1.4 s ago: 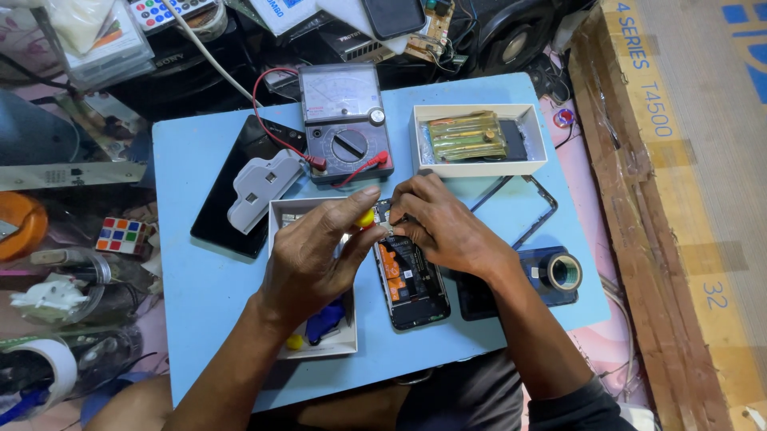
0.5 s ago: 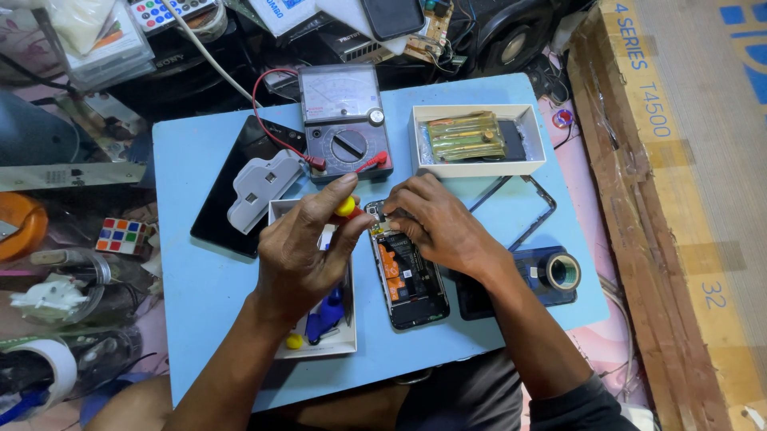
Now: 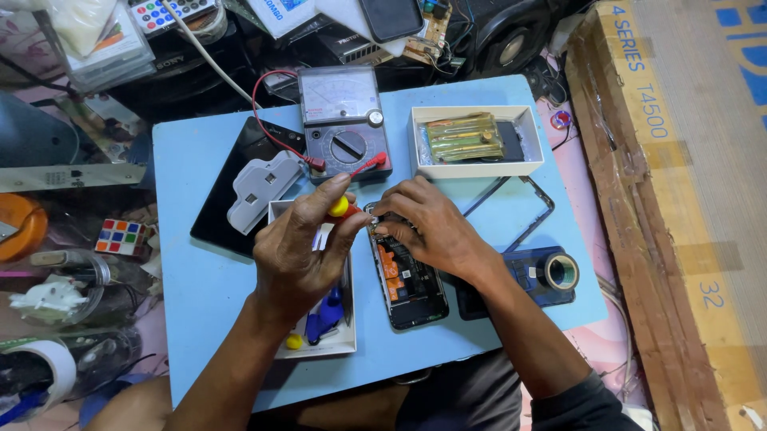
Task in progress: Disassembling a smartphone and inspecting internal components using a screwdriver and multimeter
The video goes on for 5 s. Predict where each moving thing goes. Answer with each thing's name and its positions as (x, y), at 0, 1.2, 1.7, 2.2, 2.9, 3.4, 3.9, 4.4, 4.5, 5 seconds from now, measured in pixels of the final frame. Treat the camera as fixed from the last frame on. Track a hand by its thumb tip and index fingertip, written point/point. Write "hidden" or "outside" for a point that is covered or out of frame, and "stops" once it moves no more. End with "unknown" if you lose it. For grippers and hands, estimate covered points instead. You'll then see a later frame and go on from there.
red and yellow screwdriver: (352, 213) (339, 206) (342, 205) (342, 205) (343, 206) (342, 205) (330, 202) stops
white box of gold-wrapped parts: (477, 141) (475, 141) (453, 124) (452, 126) stops
left hand: (367, 217)/(347, 177) (352, 212)/(324, 173) (354, 211)/(329, 173) (357, 212)/(331, 173) (357, 214)/(332, 172) (354, 212)/(332, 173) (345, 204)/(315, 165) (345, 205)/(315, 166) (347, 205)/(317, 166) (350, 207)/(321, 169)
right hand: (373, 229)/(374, 216) (419, 177)/(421, 182) (409, 175)/(414, 180) (431, 152)/(433, 157) (429, 152)/(430, 152) (430, 153)/(427, 149) (423, 159)/(419, 154) (438, 152)/(436, 150) (458, 145)/(457, 144) (477, 141)/(474, 141)

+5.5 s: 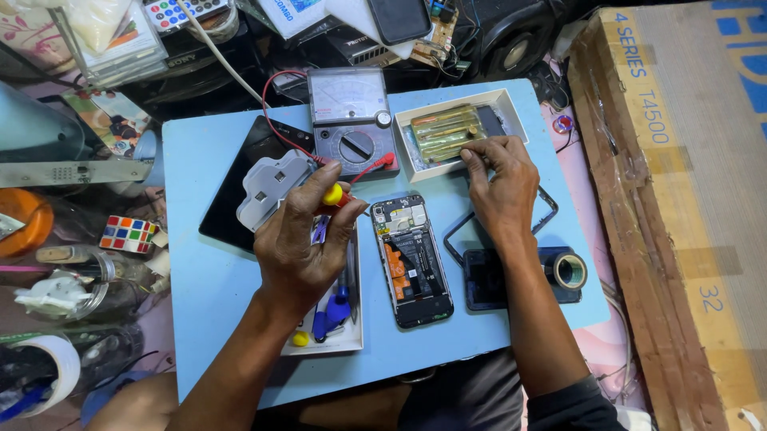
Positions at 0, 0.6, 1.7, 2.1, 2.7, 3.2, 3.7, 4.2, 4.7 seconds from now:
red and yellow screwdriver: (346, 201) (345, 200) (364, 213) (366, 212) (366, 214) (372, 219) (378, 222) (349, 200) (300, 188)
left hand: (359, 207)/(333, 166) (358, 205)/(332, 164) (375, 216)/(367, 176) (377, 217)/(369, 176) (375, 219)/(370, 179) (381, 221)/(377, 186) (390, 227)/(390, 194) (359, 204)/(344, 165) (295, 171)/(266, 132)
right hand: (469, 147)/(464, 145) (472, 144)/(465, 139) (406, 233)/(407, 226) (403, 236)/(404, 229) (396, 236)/(397, 228) (397, 230)/(398, 223) (401, 234)/(402, 222) (403, 236)/(403, 231) (405, 235)/(408, 229)

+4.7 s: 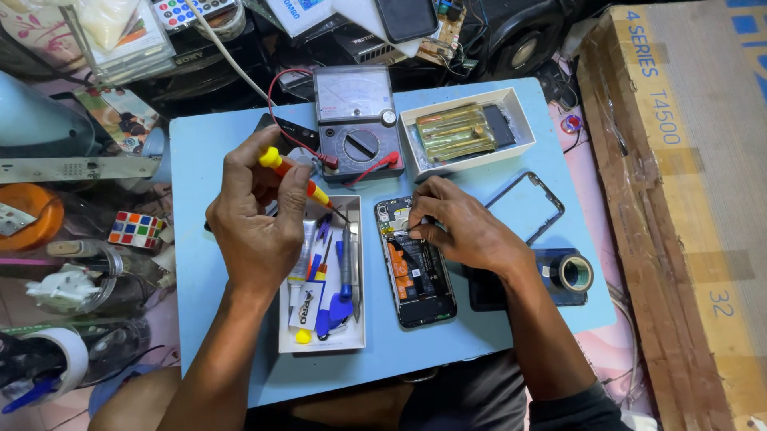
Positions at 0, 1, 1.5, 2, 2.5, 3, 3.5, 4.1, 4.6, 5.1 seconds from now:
red and yellow screwdriver: (306, 186) (324, 191) (324, 191) (323, 193) (330, 196) (367, 212) (361, 210) (358, 201) stops
left hand: (300, 169)/(273, 130) (325, 180)/(297, 136) (325, 180)/(297, 138) (325, 181)/(297, 137) (330, 190)/(302, 151) (374, 213)/(367, 183) (368, 206)/(358, 173) (358, 195)/(344, 170) (361, 194)/(348, 170) (364, 195)/(348, 178)
right hand: (410, 235)/(413, 228) (408, 225)/(419, 224) (408, 230)/(413, 220) (408, 210)/(421, 204) (417, 207)/(413, 203) (419, 237)/(401, 236) (424, 238)/(407, 232) (436, 229)/(427, 220) (429, 238)/(423, 227) (429, 236)/(425, 226)

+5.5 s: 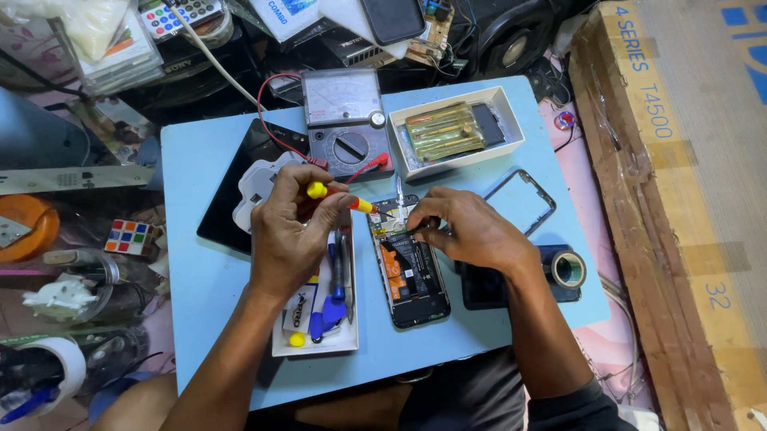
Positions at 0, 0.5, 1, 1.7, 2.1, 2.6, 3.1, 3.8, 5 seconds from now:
red and yellow screwdriver: (349, 200) (351, 201) (346, 199) (346, 197) (344, 198) (346, 197) (346, 198) (346, 198) (362, 254)
left hand: (343, 193)/(326, 179) (345, 195)/(330, 179) (342, 191)/(327, 175) (339, 190)/(324, 171) (338, 188)/(323, 173) (340, 189)/(325, 174) (340, 190)/(325, 175) (339, 190)/(324, 175) (384, 249)/(384, 249)
right hand: (418, 236)/(413, 227) (416, 229)/(411, 226) (420, 226)/(413, 228) (417, 239)/(416, 224) (414, 239)/(416, 229) (416, 236)/(414, 228) (418, 235)/(413, 228) (419, 233)/(413, 228) (416, 221)/(415, 203)

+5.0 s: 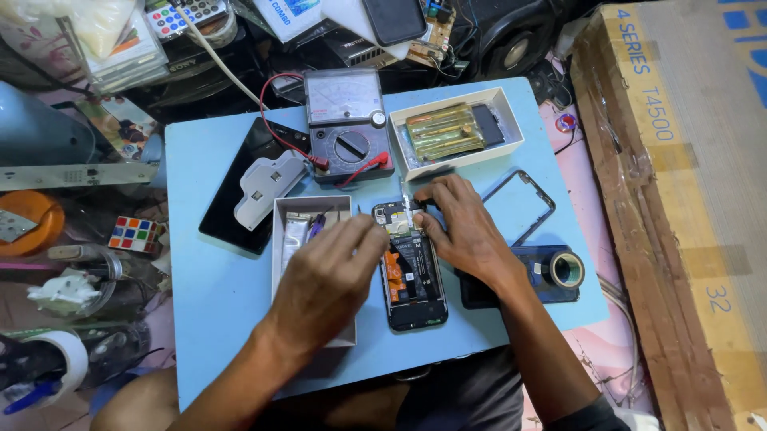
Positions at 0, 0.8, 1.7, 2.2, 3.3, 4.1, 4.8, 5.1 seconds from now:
red and yellow screwdriver: (362, 245) (357, 266) stops
opened smartphone: (410, 266) (411, 274) (402, 273) (396, 280) (396, 284) (398, 281) (396, 282) (396, 271)
left hand: (384, 241)/(384, 241) (462, 349)/(432, 295) (458, 306)/(427, 258) (403, 294)/(414, 275) (399, 247)/(399, 250) (401, 264)/(408, 251) (438, 333)/(399, 296) (433, 319)/(400, 286)
right hand: (416, 216)/(416, 198) (425, 219)/(405, 203) (424, 214)/(428, 198) (422, 231)/(425, 228) (418, 231)/(414, 219) (418, 228)/(419, 225) (415, 228)/(413, 213) (420, 226)/(419, 206)

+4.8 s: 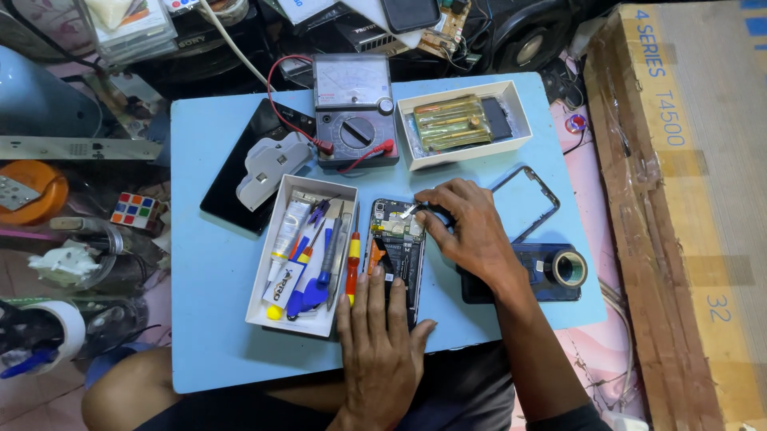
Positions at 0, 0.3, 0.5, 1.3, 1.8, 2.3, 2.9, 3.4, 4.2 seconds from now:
opened smartphone: (395, 266) (396, 255) (397, 252) (396, 251) (399, 250) (399, 240) stops
left hand: (435, 319)/(398, 280) (431, 305)/(399, 270) (429, 299)/(399, 266) (432, 284)/(389, 232) (433, 288)/(407, 244) (411, 306)/(414, 269) (397, 309)/(405, 273) (394, 309)/(401, 271) (396, 312)/(394, 262)
right hand: (418, 214)/(416, 199) (423, 212)/(423, 192) (425, 211)/(426, 189) (407, 254)/(414, 182) (418, 266)/(411, 178) (402, 250)/(407, 197) (416, 261)/(387, 249) (413, 296)/(405, 238) (398, 278)/(396, 252)

